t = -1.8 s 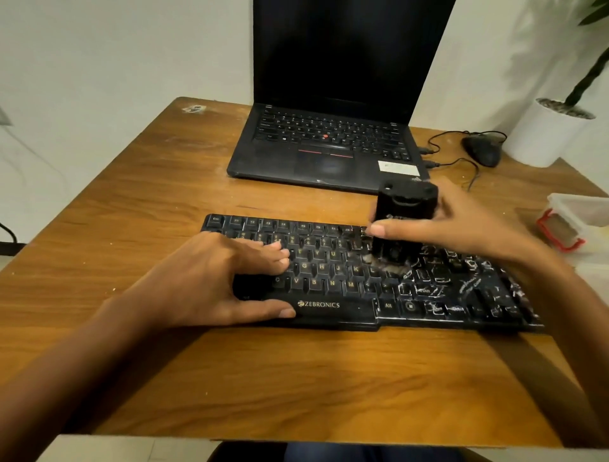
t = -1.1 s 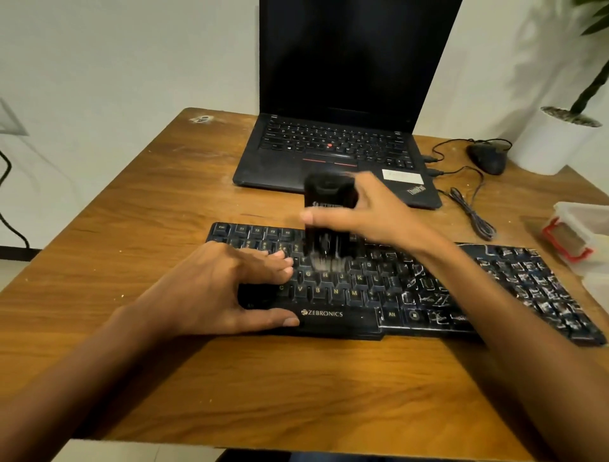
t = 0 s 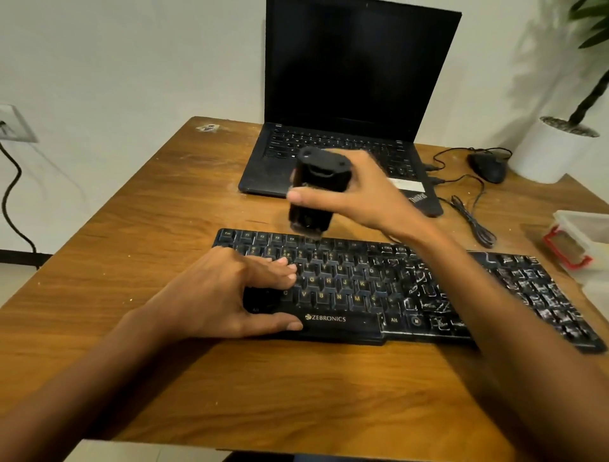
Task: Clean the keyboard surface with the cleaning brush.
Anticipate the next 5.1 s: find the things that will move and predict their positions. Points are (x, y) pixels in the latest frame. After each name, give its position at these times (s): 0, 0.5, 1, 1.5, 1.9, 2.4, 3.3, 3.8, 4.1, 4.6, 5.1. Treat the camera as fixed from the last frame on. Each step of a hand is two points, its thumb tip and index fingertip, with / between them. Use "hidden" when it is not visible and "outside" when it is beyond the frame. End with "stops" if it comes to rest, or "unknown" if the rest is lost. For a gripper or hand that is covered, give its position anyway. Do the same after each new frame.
black cleaning brush: (318, 191) (334, 217) (302, 212) (389, 209) (391, 280) (446, 295) (387, 291) (366, 280) (412, 258) (433, 265) (370, 230)
left hand: (301, 326)/(300, 279) (301, 328)/(300, 280) (301, 327)/(298, 279) (301, 328)/(300, 280) (324, 337)/(320, 294) (324, 334)/(318, 296) stops
right hand: (289, 198)/(298, 185) (309, 222)/(319, 209) (277, 207)/(295, 202) (358, 210)/(373, 205) (365, 295)/(355, 272) (420, 313)/(406, 290) (364, 295)/(354, 272) (338, 292)/(334, 273) (382, 274)/(380, 255) (411, 281)/(391, 258) (336, 244)/(343, 228)

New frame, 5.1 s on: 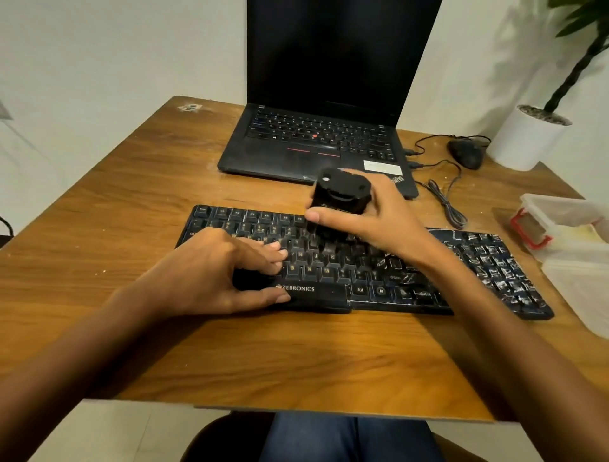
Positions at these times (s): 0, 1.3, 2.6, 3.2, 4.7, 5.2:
black cleaning brush: (338, 204) (325, 227) (315, 206) (354, 205) (345, 186) (387, 234)
left hand: (289, 300)/(289, 272) (290, 298)/(288, 269) (287, 298)/(290, 270) (290, 300)/(291, 268) (287, 297)/(288, 265) (322, 299)/(318, 258)
right hand: (303, 216)/(314, 203) (300, 246)/(293, 228) (289, 210)/(304, 202) (332, 215)/(333, 200) (329, 175)/(338, 176) (367, 232)/(362, 219)

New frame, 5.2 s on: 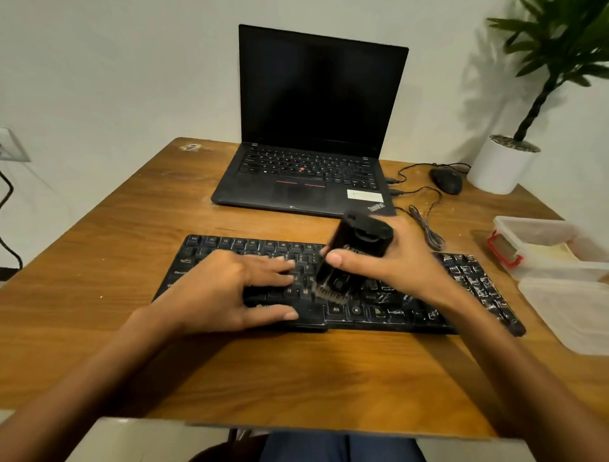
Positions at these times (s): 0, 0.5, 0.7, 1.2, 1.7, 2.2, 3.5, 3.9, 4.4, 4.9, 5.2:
black cleaning brush: (352, 256) (353, 267) (384, 284) (355, 244) (340, 241) (347, 260) (365, 226) (356, 251) (381, 242) (391, 236) (351, 212)
left hand: (294, 317)/(296, 280) (303, 320)/(303, 291) (301, 319)/(302, 290) (300, 321)/(302, 292) (301, 321)/(301, 294) (299, 319)/(301, 293) (325, 306)/(319, 289) stops
right hand: (331, 255)/(333, 244) (319, 283)/(325, 265) (352, 301)/(355, 281) (321, 256)/(331, 244) (308, 250)/(325, 242) (316, 281)/(319, 258) (339, 235)/(346, 228) (337, 254)/(333, 242) (354, 252)/(361, 238) (365, 246)/(369, 233) (328, 219)/(333, 209)

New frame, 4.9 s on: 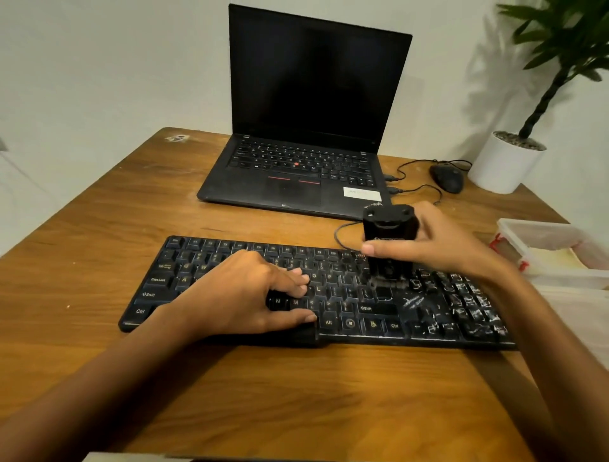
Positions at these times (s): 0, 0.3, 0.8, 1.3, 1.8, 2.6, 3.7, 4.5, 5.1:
black cleaning brush: (390, 243) (346, 214) (337, 207) (357, 231) (424, 280) (388, 272) (390, 227) (426, 228) (361, 224)
left hand: (315, 320)/(310, 295) (315, 319)/(311, 297) (316, 319)/(314, 298) (318, 317)/(314, 295) (330, 309)/(320, 284) (360, 312)/(345, 288) (363, 308)/(350, 276) (360, 310)/(350, 284) (360, 309)/(350, 284)
right hand: (361, 254)/(366, 239) (321, 223)/(327, 210) (313, 212)/(321, 206) (329, 238)/(338, 227) (391, 296)/(393, 275) (358, 278)/(360, 259) (367, 231)/(361, 214) (406, 239)/(396, 225) (342, 217)/(345, 209)

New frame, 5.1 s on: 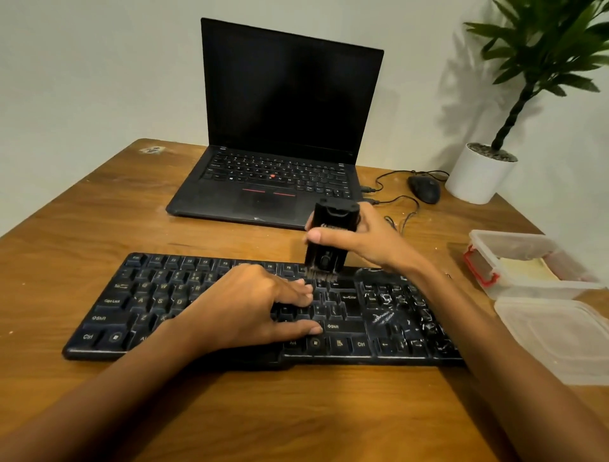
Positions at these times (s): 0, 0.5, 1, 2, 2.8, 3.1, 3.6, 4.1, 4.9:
black cleaning brush: (330, 237) (364, 235) (381, 238) (402, 241) (420, 310) (442, 303) (399, 287) (450, 274) (414, 255)
left hand: (323, 328)/(318, 300) (323, 327)/(318, 299) (324, 328)/(319, 299) (324, 328)/(316, 297) (362, 356)/(348, 312) (364, 358)/(351, 312) (362, 357)/(352, 313) (364, 358)/(351, 313) (368, 327)/(348, 287)
right hand: (309, 231)/(316, 222) (340, 239)/(350, 232) (357, 238)/(361, 226) (374, 239)/(379, 231) (393, 331)/(387, 296) (418, 312)/(407, 280) (373, 290)/(376, 271) (423, 284)/(423, 266) (386, 265)/(384, 248)

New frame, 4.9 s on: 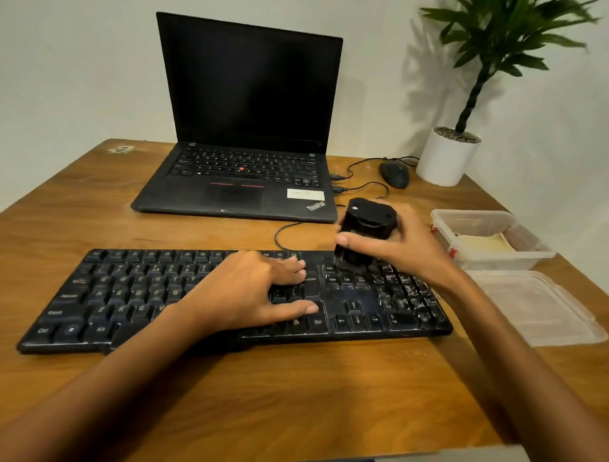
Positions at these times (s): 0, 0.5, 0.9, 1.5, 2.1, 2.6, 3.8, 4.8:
black cleaning brush: (363, 233) (363, 233) (356, 231) (359, 251) (337, 244) (329, 237) (379, 234) (334, 225)
left hand: (320, 305)/(309, 271) (318, 305)/(309, 271) (320, 305)/(307, 272) (318, 305)/(308, 273) (319, 305)/(310, 273) (319, 303)/(308, 272) (336, 294)/(314, 263) (356, 292)/(321, 270)
right hand: (334, 244)/(337, 229) (333, 251)/(337, 230) (327, 241)/(330, 226) (334, 262)/(336, 246) (312, 249)/(319, 238) (307, 236)/(315, 230) (352, 251)/(356, 236) (313, 228)/(319, 220)

